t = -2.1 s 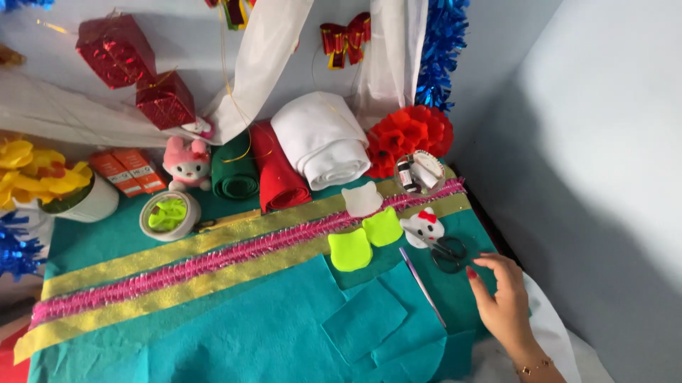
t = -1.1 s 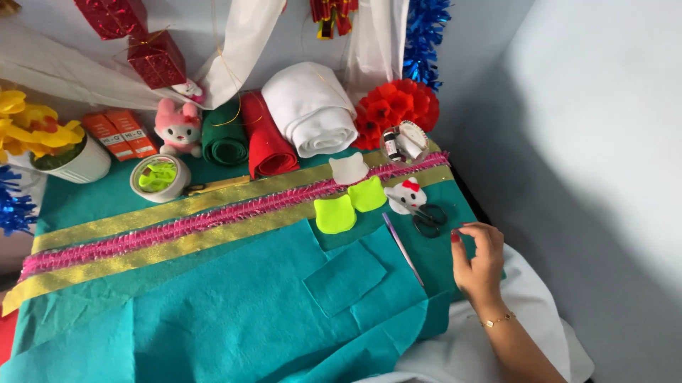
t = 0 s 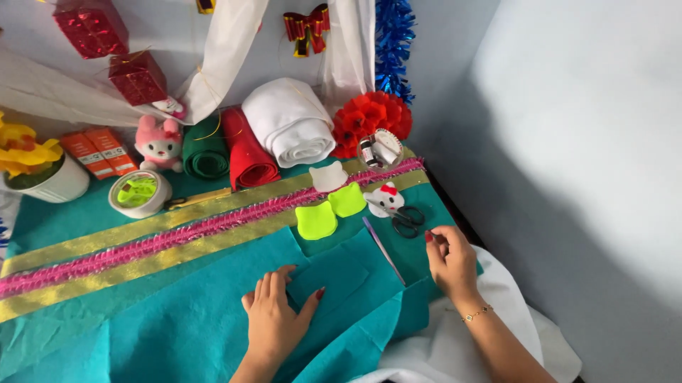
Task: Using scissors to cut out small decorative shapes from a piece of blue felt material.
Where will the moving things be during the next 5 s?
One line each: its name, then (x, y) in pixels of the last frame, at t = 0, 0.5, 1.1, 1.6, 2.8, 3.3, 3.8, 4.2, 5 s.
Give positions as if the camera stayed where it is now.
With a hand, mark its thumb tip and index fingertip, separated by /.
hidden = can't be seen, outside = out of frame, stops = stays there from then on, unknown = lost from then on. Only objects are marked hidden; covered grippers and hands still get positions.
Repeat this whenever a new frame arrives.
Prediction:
black-handled scissors: (402, 218) (402, 218) (402, 218) (402, 218) (439, 268) (432, 282) (373, 332) (372, 328) (379, 321)
small teal felt piece: (328, 280) (328, 280) (330, 262) (347, 274) (351, 272) (321, 261) stops
left hand: (319, 293)/(294, 271) (315, 296)/(304, 274) (324, 291)/(313, 275) (325, 292)/(336, 284) (327, 304)/(346, 277) (333, 293)/(326, 257) (332, 293)/(332, 273) stops
right hand: (429, 238)/(432, 236) (430, 239)/(432, 238) (374, 347)/(391, 348) (416, 252)/(415, 241) (458, 286)/(459, 266) (421, 302)/(415, 289) (364, 334)/(364, 345) (365, 332)/(364, 345) (374, 321)/(368, 342)

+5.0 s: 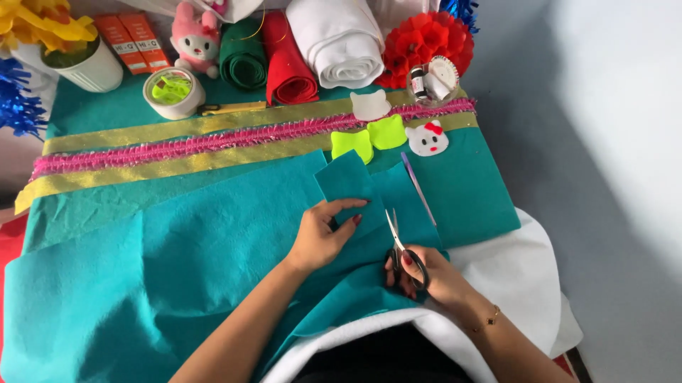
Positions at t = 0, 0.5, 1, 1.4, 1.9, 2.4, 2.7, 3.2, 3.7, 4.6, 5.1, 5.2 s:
black-handled scissors: (402, 255) (401, 260) (403, 261) (403, 260) (402, 260) (405, 259) (421, 299) (416, 311) (419, 303) (418, 298) stops
small teal felt piece: (351, 191) (360, 186) (367, 197) (363, 194) (357, 190) (352, 190) (348, 201) (354, 227) (353, 227) (346, 234) (348, 227) (348, 225)
left hand: (358, 218)/(365, 203) (365, 216)/(376, 203) (379, 222)/(381, 213) (377, 223)/(376, 208) (374, 222)/(369, 198) (370, 217)/(372, 206) (380, 240)/(381, 220) (391, 270)/(392, 250) (400, 270)/(390, 248) stops
right hand: (399, 252)/(387, 272) (403, 267)/(385, 275) (405, 273)/(387, 276) (407, 272)/(388, 276) (406, 272)/(387, 275) (412, 262)/(387, 273) (412, 286)/(385, 284) (421, 322)/(378, 297) (420, 319)/(380, 283) (428, 325)/(383, 279) (423, 321)/(387, 283) (421, 323)/(391, 292)

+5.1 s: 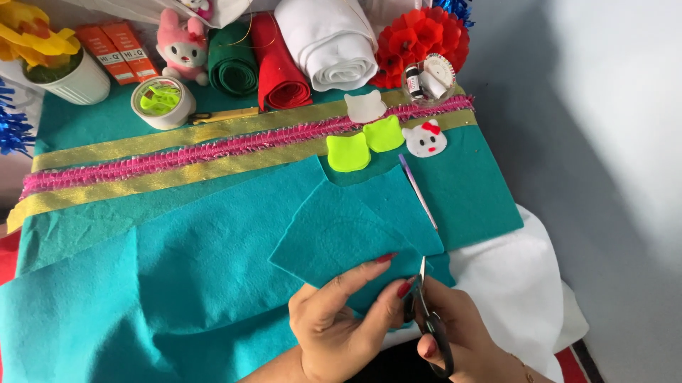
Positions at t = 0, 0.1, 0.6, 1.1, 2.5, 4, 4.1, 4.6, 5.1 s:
black-handled scissors: (422, 309) (420, 308) (421, 310) (424, 310) (434, 313) (436, 320) (438, 320) (437, 318) (444, 318)
small teal felt piece: (343, 240) (343, 238) (345, 243) (348, 236) (365, 237) (374, 242) (374, 243) (381, 245) (394, 258)
left hand: (405, 283)/(389, 266) (405, 282)/(387, 265) (402, 283)/(390, 268) (407, 285)/(387, 265) (414, 288)/(403, 266) (412, 288)/(410, 277) (408, 285)/(410, 281) (413, 286)/(411, 277) (425, 293)/(420, 278)
right hand: (426, 338)/(388, 293) (425, 340)/(392, 303) (428, 340)/(396, 310) (426, 339)/(402, 322) (431, 341)/(410, 314) (438, 343)/(412, 319) (447, 345)/(405, 307) (443, 344)/(402, 297) (448, 341)/(402, 287)

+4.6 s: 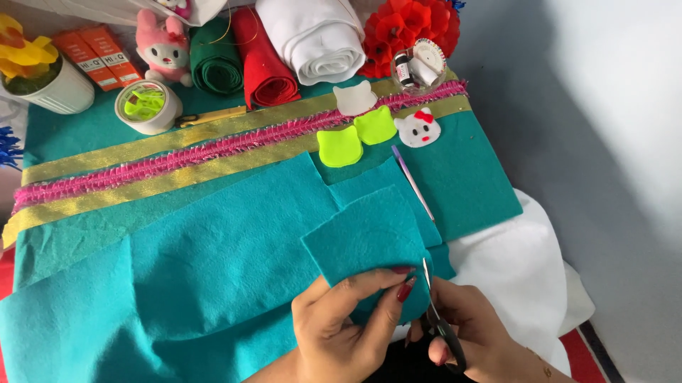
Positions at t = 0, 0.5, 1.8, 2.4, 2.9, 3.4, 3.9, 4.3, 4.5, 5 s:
black-handled scissors: (434, 314) (440, 314) (446, 313) (443, 313) (442, 312) (445, 308) (447, 305) (450, 307) (448, 306) (459, 312)
small teal felt piece: (369, 245) (383, 257) (395, 257) (394, 262) (400, 261) (406, 258) (409, 263) (413, 267) (414, 268) (419, 271)
left hand: (403, 285)/(401, 275) (417, 292)/(409, 277) (419, 293)/(418, 280) (418, 299)/(415, 288) (418, 291)/(417, 291) (423, 290)/(424, 287) (419, 292)/(427, 291) (419, 293)/(428, 290) (418, 296)/(429, 292) (413, 317)/(428, 303)
right hand: (439, 341)/(398, 293) (443, 338)/(397, 283) (452, 343)/(408, 286) (443, 345)/(405, 289) (449, 347)/(409, 286) (453, 344)/(412, 294) (452, 340)/(419, 296) (454, 341)/(424, 301) (445, 338)/(428, 308) (479, 343)/(445, 336)

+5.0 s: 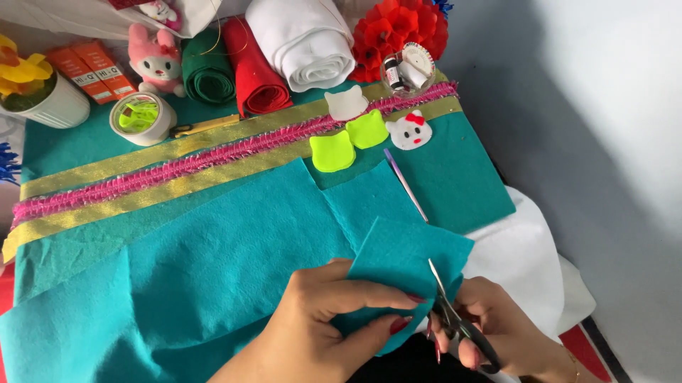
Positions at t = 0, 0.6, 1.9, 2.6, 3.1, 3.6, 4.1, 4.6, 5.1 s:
black-handled scissors: (450, 313) (448, 292) (434, 301) (417, 315) (419, 310) (420, 300) (418, 301) (417, 299) (423, 302)
small teal felt piece: (407, 273) (413, 240) (395, 251) (378, 256) (380, 258) (383, 256) (376, 256) (384, 238) (390, 237)
left hand: (402, 319)/(416, 305) (383, 330)/(386, 285) (365, 287)/(359, 266) (400, 282)/(366, 262) (409, 284)/(374, 270) (396, 287)/(371, 273) (404, 287)/(368, 271) (380, 274)/(361, 257) (408, 284)/(367, 264)
right hand: (468, 343)/(438, 337) (449, 323)/(430, 311) (441, 332)/(406, 308) (429, 352)/(377, 313) (429, 348)/(403, 311) (422, 336)/(395, 301) (422, 343)/(400, 317) (425, 341)/(387, 281) (431, 345)/(385, 263)

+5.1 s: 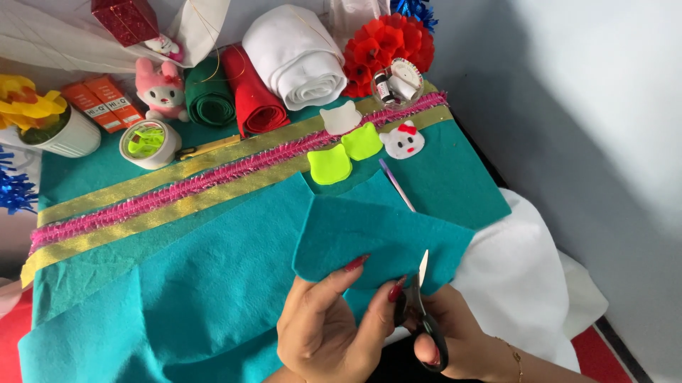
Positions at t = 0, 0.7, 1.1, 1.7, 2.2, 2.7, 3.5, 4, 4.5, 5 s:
black-handled scissors: (418, 304) (414, 310) (418, 312) (415, 311) (421, 309) (428, 309) (434, 310) (435, 313) (434, 311) (430, 315)
small teal felt piece: (378, 243) (371, 238) (380, 237) (378, 240) (386, 244) (390, 242) (398, 249) (404, 255) (404, 257) (397, 263)
left hand: (398, 286)/(358, 268) (388, 287)/(343, 257) (396, 281)/(355, 255) (400, 286)/(351, 257) (408, 284)/(363, 259) (402, 284)/(368, 258) (410, 287)/(379, 265) (417, 290)/(390, 271) (416, 291)/(388, 271) (404, 297)/(382, 277)
right hand: (425, 345)/(382, 269) (424, 347)/(393, 325) (432, 348)/(385, 287) (426, 350)/(398, 325) (435, 349)/(387, 298) (428, 347)/(408, 299) (444, 343)/(420, 332) (452, 344)/(414, 325) (445, 347)/(420, 333) (440, 350)/(420, 334)

